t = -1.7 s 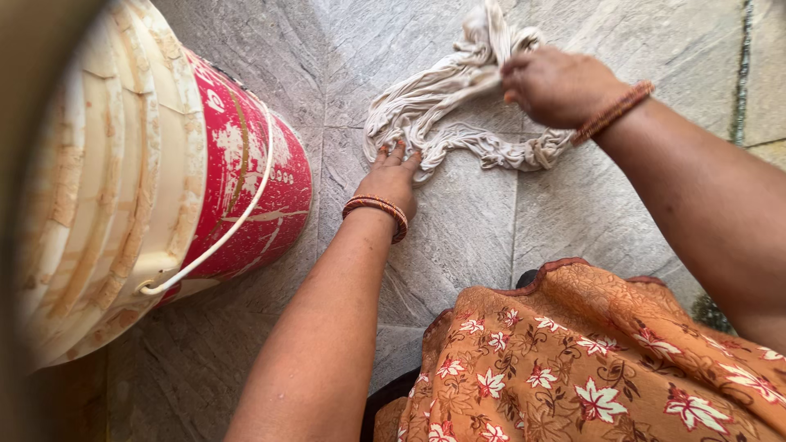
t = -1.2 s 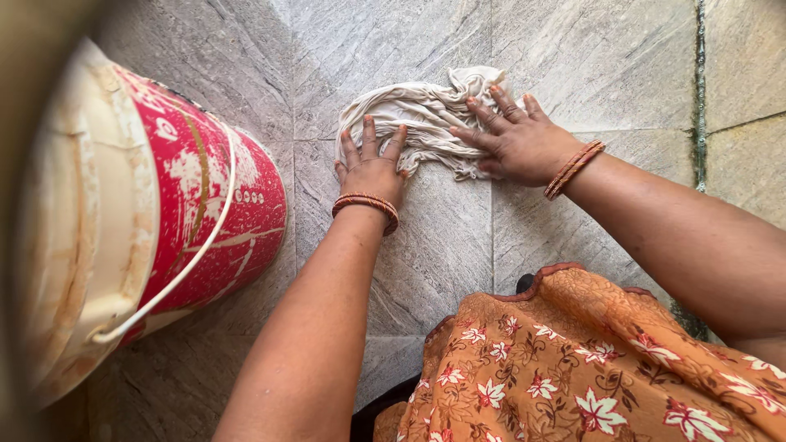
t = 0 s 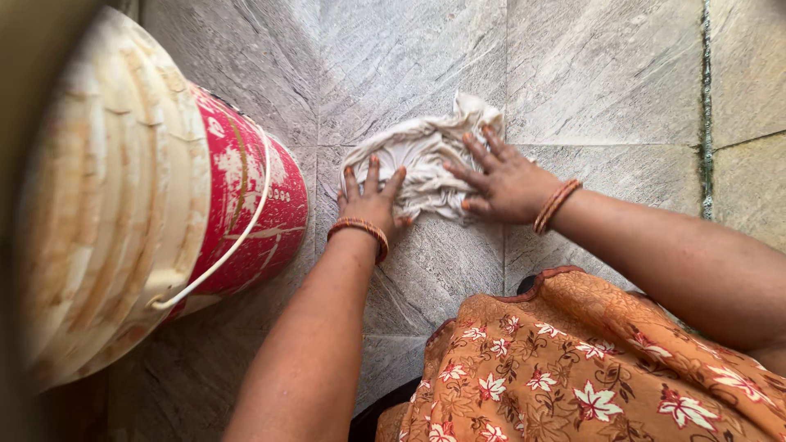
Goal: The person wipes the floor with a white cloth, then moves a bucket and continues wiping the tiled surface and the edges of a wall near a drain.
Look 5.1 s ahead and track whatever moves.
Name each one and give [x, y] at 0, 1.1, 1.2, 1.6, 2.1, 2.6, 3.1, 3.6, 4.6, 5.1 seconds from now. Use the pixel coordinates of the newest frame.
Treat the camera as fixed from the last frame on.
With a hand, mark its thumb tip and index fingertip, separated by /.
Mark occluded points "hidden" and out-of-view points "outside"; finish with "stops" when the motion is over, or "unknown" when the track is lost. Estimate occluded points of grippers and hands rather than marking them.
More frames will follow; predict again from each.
white cloth: [425, 157] [401, 95] [398, 76] [412, 76] [450, 148] [489, 178] [492, 85] [494, 56] [516, 173] [526, 90]
left hand: [412, 221]/[403, 167] [376, 127]/[364, 84] [376, 110]/[363, 68] [390, 125]/[383, 86] [420, 209]/[426, 168] [449, 238]/[462, 201] [463, 146]/[472, 105] [475, 106]/[487, 60] [450, 233]/[486, 201] [473, 163]/[507, 124]
right hand: [458, 204]/[442, 161] [432, 132]/[411, 110] [430, 116]/[411, 92] [441, 116]/[426, 90] [491, 195]/[480, 166] [523, 218]/[510, 189] [514, 114]/[512, 88] [525, 69]/[520, 40] [546, 214]/[545, 182] [553, 108]/[558, 85]

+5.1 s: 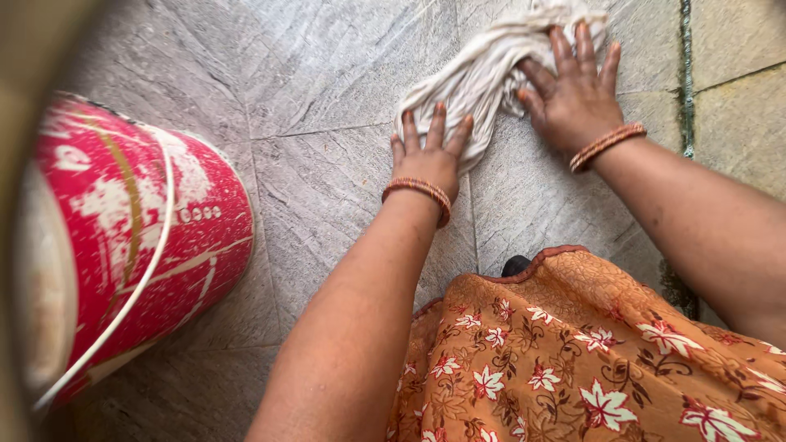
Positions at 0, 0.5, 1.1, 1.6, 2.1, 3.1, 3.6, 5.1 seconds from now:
white cloth: [489, 74] [506, 28] [428, 93] [358, 215] [350, 164] [355, 137] [398, 226] [377, 99]
left hand: [437, 165]/[471, 115] [456, 85]/[506, 32] [371, 179]/[395, 131] [314, 282]/[315, 236] [331, 220]/[299, 176] [352, 230]/[350, 177] [383, 300]/[413, 263] [365, 185]/[368, 135]
right hand: [521, 92]/[525, 62] [551, 4]/[569, 16] [461, 139]/[459, 91] [420, 288]/[390, 256] [398, 215]/[375, 183] [405, 197]/[380, 163] [469, 284]/[434, 261] [422, 146]/[403, 105]

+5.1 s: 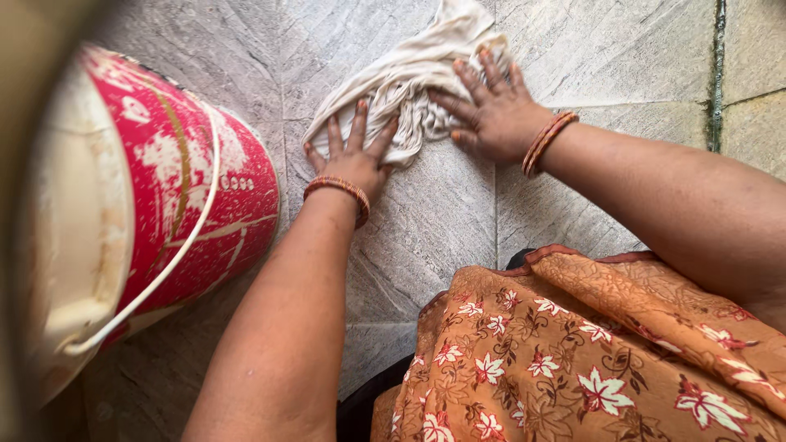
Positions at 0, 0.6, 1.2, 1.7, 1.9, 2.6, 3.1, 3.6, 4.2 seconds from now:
white cloth: [408, 86] [378, 189] [380, 127] [378, 35] [374, 35] [384, 162] [390, 201] [402, 95] [422, 53]
left hand: [391, 168]/[396, 121] [386, 276]/[375, 220] [381, 191]/[369, 146] [381, 82]/[357, 31] [381, 77]/[356, 29] [398, 242]/[382, 195] [404, 278]/[398, 233] [409, 173]/[399, 128] [421, 127]/[415, 83]
right hand: [448, 132]/[431, 93] [441, 258]/[410, 233] [428, 193]/[399, 171] [425, 80]/[404, 45] [423, 69]/[404, 33] [440, 223]/[410, 189] [457, 259]/[422, 239] [449, 131]/[430, 102] [460, 89]/[450, 49]

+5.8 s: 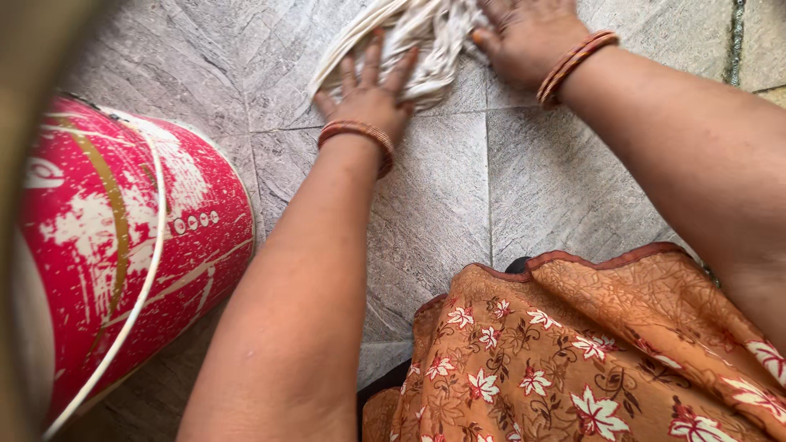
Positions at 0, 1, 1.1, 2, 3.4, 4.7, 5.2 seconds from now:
white cloth: [420, 34] [369, 258] [366, 258] [360, 94] [384, 244] [410, 225] [492, 211]
left hand: [408, 104]/[413, 50] [357, 319]/[353, 268] [359, 314]/[354, 264] [370, 169]/[348, 120] [395, 319]/[393, 266] [400, 326]/[420, 279] [465, 297]/[501, 259]
right hand: [471, 33]/outside [454, 320]/[411, 317] [442, 330]/[397, 330] [413, 115]/[397, 75] [455, 308]/[415, 298] [502, 284]/[450, 274] [561, 230]/[524, 195]

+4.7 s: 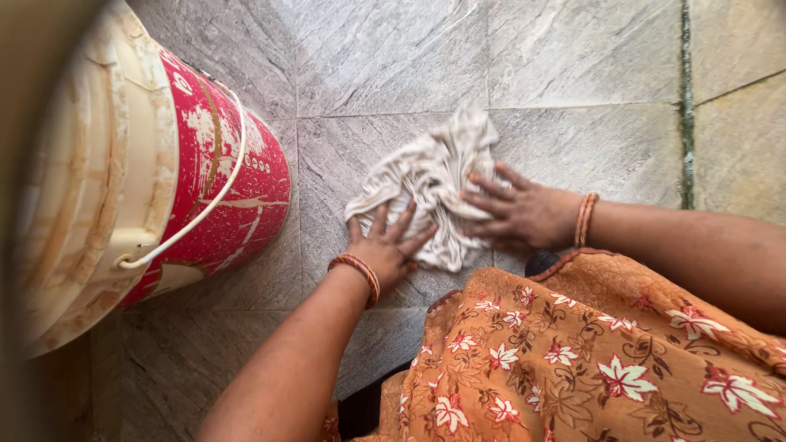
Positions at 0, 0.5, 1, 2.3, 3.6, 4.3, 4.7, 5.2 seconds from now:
white cloth: [432, 182] [504, 173] [472, 58] [404, 210] [388, 123] [399, 223] [395, 126] [395, 69]
left hand: [418, 264]/[438, 227] [476, 242]/[508, 214] [454, 117]/[462, 81] [403, 280]/[415, 248] [393, 200]/[390, 159] [394, 295]/[405, 257] [402, 196]/[401, 155] [408, 130]/[403, 85]
right hand: [507, 240]/[463, 229] [560, 190]/[531, 163] [515, 71]/[517, 38] [471, 259]/[435, 256] [438, 191]/[411, 161] [473, 272]/[435, 268] [446, 188]/[414, 169] [444, 117]/[422, 88]

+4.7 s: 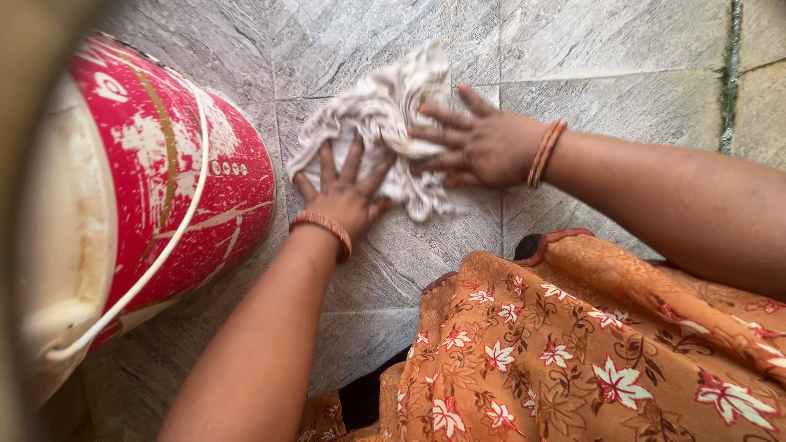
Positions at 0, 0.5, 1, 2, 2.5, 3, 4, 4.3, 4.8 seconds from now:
white cloth: [386, 120] [383, 53] [381, 152] [380, 133] [390, 64] [418, 154] [468, 31] [418, 19] [379, 119]
left hand: [396, 200]/[394, 153] [401, 124]/[393, 72] [388, 237]/[386, 188] [394, 211]/[386, 160] [411, 153]/[405, 96] [424, 250]/[433, 199] [477, 113]/[481, 56] [420, 76]/[406, 23] [344, 198]/[362, 162]
right hand: [444, 190]/[408, 168] [441, 108]/[415, 74] [440, 223]/[412, 193] [436, 196]/[399, 168] [448, 93]/[435, 52] [486, 225]/[453, 193] [521, 43]/outside [491, 38]/outside [448, 170]/[425, 143]

